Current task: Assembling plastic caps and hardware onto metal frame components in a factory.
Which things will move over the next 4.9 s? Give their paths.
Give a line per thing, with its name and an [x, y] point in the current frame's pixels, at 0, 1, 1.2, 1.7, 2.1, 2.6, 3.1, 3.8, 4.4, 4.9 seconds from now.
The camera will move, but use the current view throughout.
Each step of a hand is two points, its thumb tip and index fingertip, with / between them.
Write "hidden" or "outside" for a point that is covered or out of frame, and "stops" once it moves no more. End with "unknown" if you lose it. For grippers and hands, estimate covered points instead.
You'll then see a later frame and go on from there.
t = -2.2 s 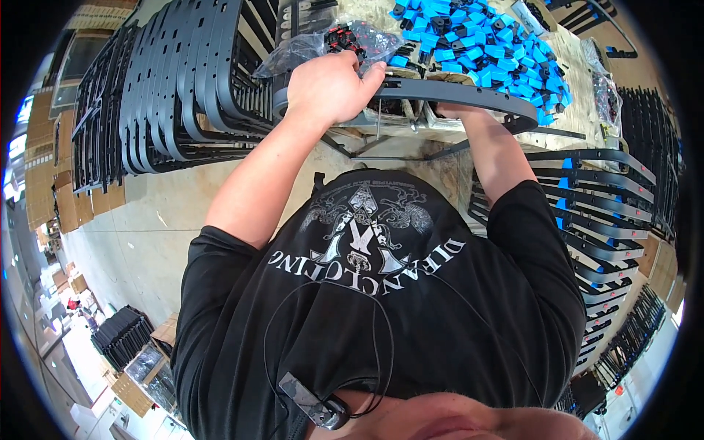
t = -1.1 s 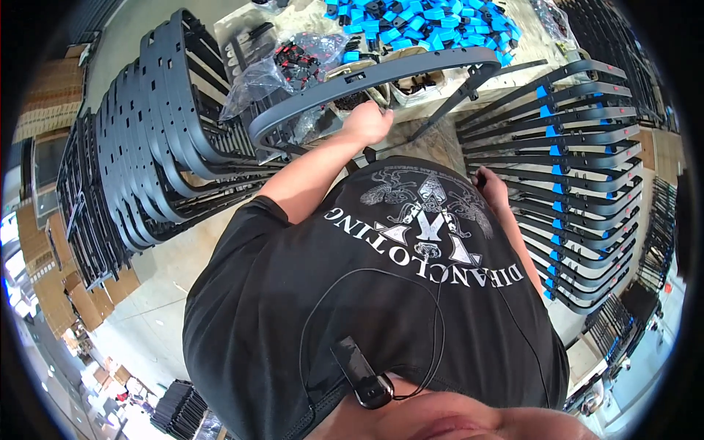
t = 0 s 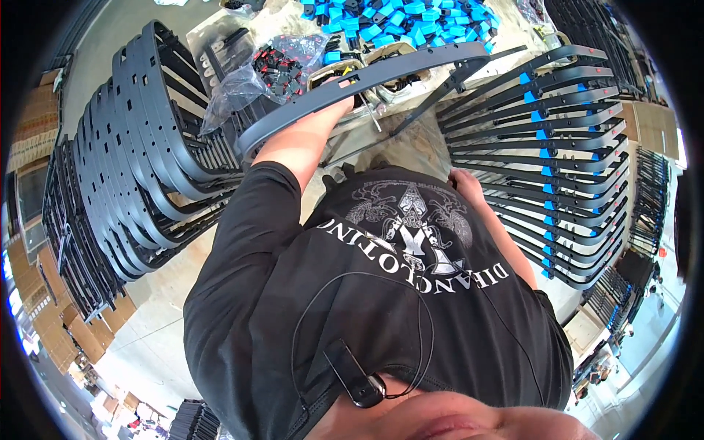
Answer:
blue and black plastic cap: hidden hidden hidden hidden hidden [452, 49] [470, 117] [468, 124] [453, 118] [447, 113]
small black bolts: hidden hidden [461, 110] [467, 99] hidden hidden hidden [489, 135] hidden hidden
left hand: [344, 91]/[348, 84] [336, 89]/[330, 88] [392, 106]/[390, 106] [447, 108]/[436, 103] [424, 108]/[419, 112] [419, 115]/[416, 119] [466, 123]/[463, 130] [483, 137]/[479, 126] [466, 111]/[462, 112] [449, 107]/[447, 102]
right hand: [449, 171]/[449, 179] [471, 107]/[471, 113] [460, 102]/[454, 106] [463, 93]/[459, 98] [443, 44]/[447, 58] [456, 49]/[457, 56] [475, 124]/[466, 124] [495, 108]/[476, 133] [469, 110]/[466, 118] [455, 83]/[451, 91]

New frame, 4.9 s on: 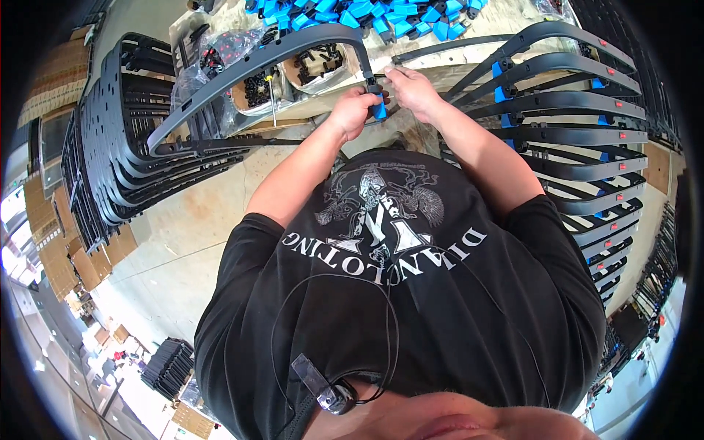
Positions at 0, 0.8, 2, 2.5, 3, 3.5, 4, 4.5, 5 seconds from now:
blue and black plastic cap: [378, 104] [377, 100] hidden hidden [371, 86] stops
left hand: [379, 98]/[384, 92] [378, 100]/[381, 93] [382, 113]/[385, 97] [382, 117]/[387, 103] [360, 81]/[363, 89] [359, 75]/[360, 92] [359, 77]/[361, 88] stops
right hand: [386, 70]/[386, 79] [381, 66]/[378, 73] [403, 61]/[368, 86] [391, 67]/[361, 88] [371, 85]/[379, 82] stops

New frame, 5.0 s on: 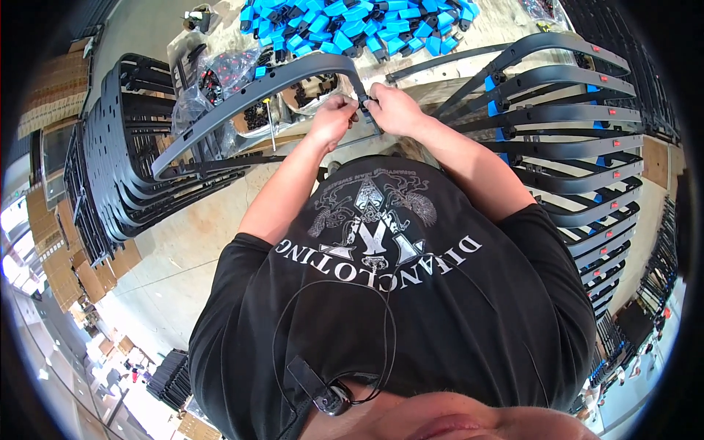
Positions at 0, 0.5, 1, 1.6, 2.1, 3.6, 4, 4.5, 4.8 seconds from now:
blue and black plastic cap: hidden hidden [374, 50] [344, 137] [245, 178] [233, 171] [230, 168] [230, 176] [226, 176]
left hand: [355, 101]/[357, 108] [356, 111]/[350, 103] [333, 158]/[327, 155] [358, 150]/[359, 145] [240, 199]/[233, 174] [203, 171]/[210, 175] stops
right hand: [368, 104]/[377, 101] [371, 89]/[380, 86] [376, 64]/[388, 59] [337, 121]/[329, 105] [246, 162]/[238, 173] [228, 189]/[233, 170] [224, 183]/[229, 167] [222, 180]/[229, 172] [218, 182]/[225, 168]

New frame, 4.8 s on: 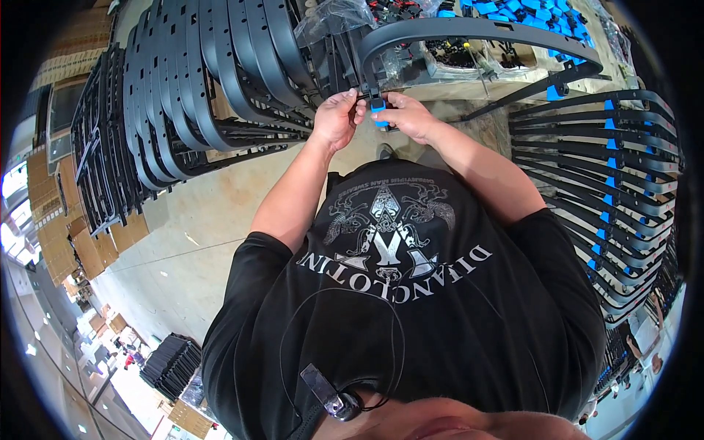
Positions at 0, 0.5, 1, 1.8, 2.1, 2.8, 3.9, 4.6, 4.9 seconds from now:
left hand: [353, 90]/[360, 97] [358, 88]/[365, 104] [361, 92]/[365, 102] [357, 91]/[358, 107] [362, 102]/[362, 105] [357, 90]/[360, 107] [359, 90]/[362, 105] [356, 91]/[363, 106] [352, 95]/[352, 105]

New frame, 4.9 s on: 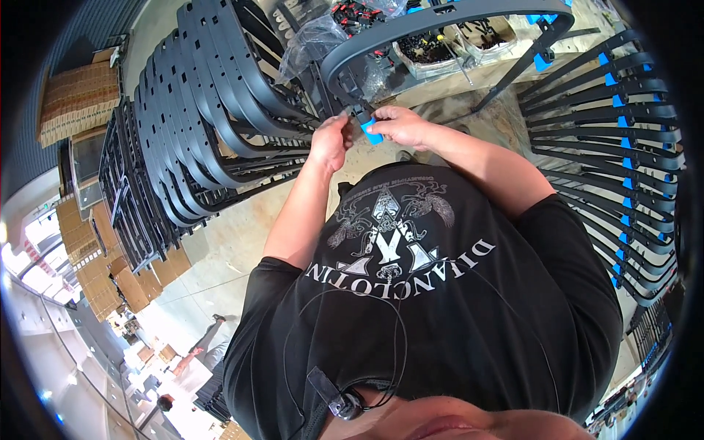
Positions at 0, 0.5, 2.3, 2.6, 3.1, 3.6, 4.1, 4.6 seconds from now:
blue and black plastic cap: [371, 130] [369, 129] [369, 119] [369, 119] stops
left hand: [345, 113]/[346, 123] [350, 112]/[353, 122] [383, 142]/[379, 133] [381, 141]/[375, 133] [374, 129]/[367, 126] [358, 119]/[351, 124] stops
right hand: [368, 132]/[372, 124] [369, 132]/[372, 122] [388, 101]/[376, 115] [384, 121]/[376, 119] [378, 115]/[372, 121] [380, 110]/[376, 107] [370, 107]/[375, 115] [369, 96]/[376, 121]

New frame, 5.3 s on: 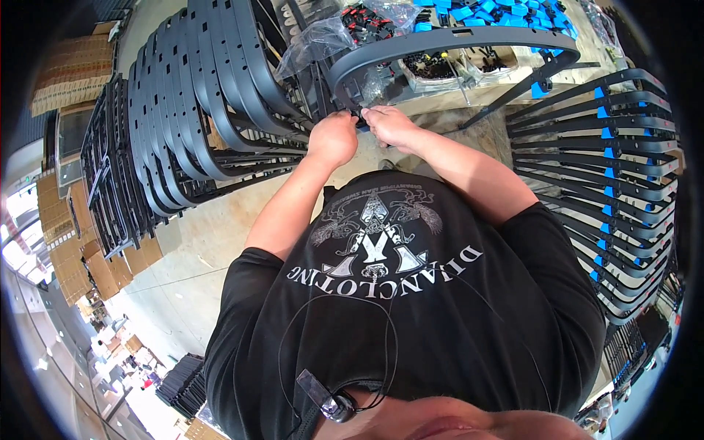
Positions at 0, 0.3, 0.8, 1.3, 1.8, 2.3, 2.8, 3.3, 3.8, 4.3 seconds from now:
yellow and black T-handle hex key: [452, 68] [452, 68] [452, 68] [472, 62] [492, 131] [343, 159] [308, 151] [313, 149] [312, 146] [309, 143]
metal ratchet wrench: hidden hidden hidden hidden [446, 108] [458, 119] [442, 148] [400, 127] [384, 147] [381, 138]
left hand: [353, 120]/[346, 125] [354, 120]/[346, 125] [354, 119]/[348, 124] [354, 127]/[346, 132] [439, 110]/[418, 86] [330, 143]/[328, 143] [330, 119]/[331, 117] [342, 118]/[338, 117] [349, 115]/[342, 118] [346, 114]/[340, 118]
right hand: [363, 112]/[363, 121] [362, 106]/[363, 115] [454, 66]/[460, 54] [460, 67]/[465, 56] [455, 124]/[456, 111] [453, 134]/[454, 132] [438, 162]/[437, 157] [396, 142]/[399, 134] [370, 145]/[374, 146] [366, 126]/[366, 137]

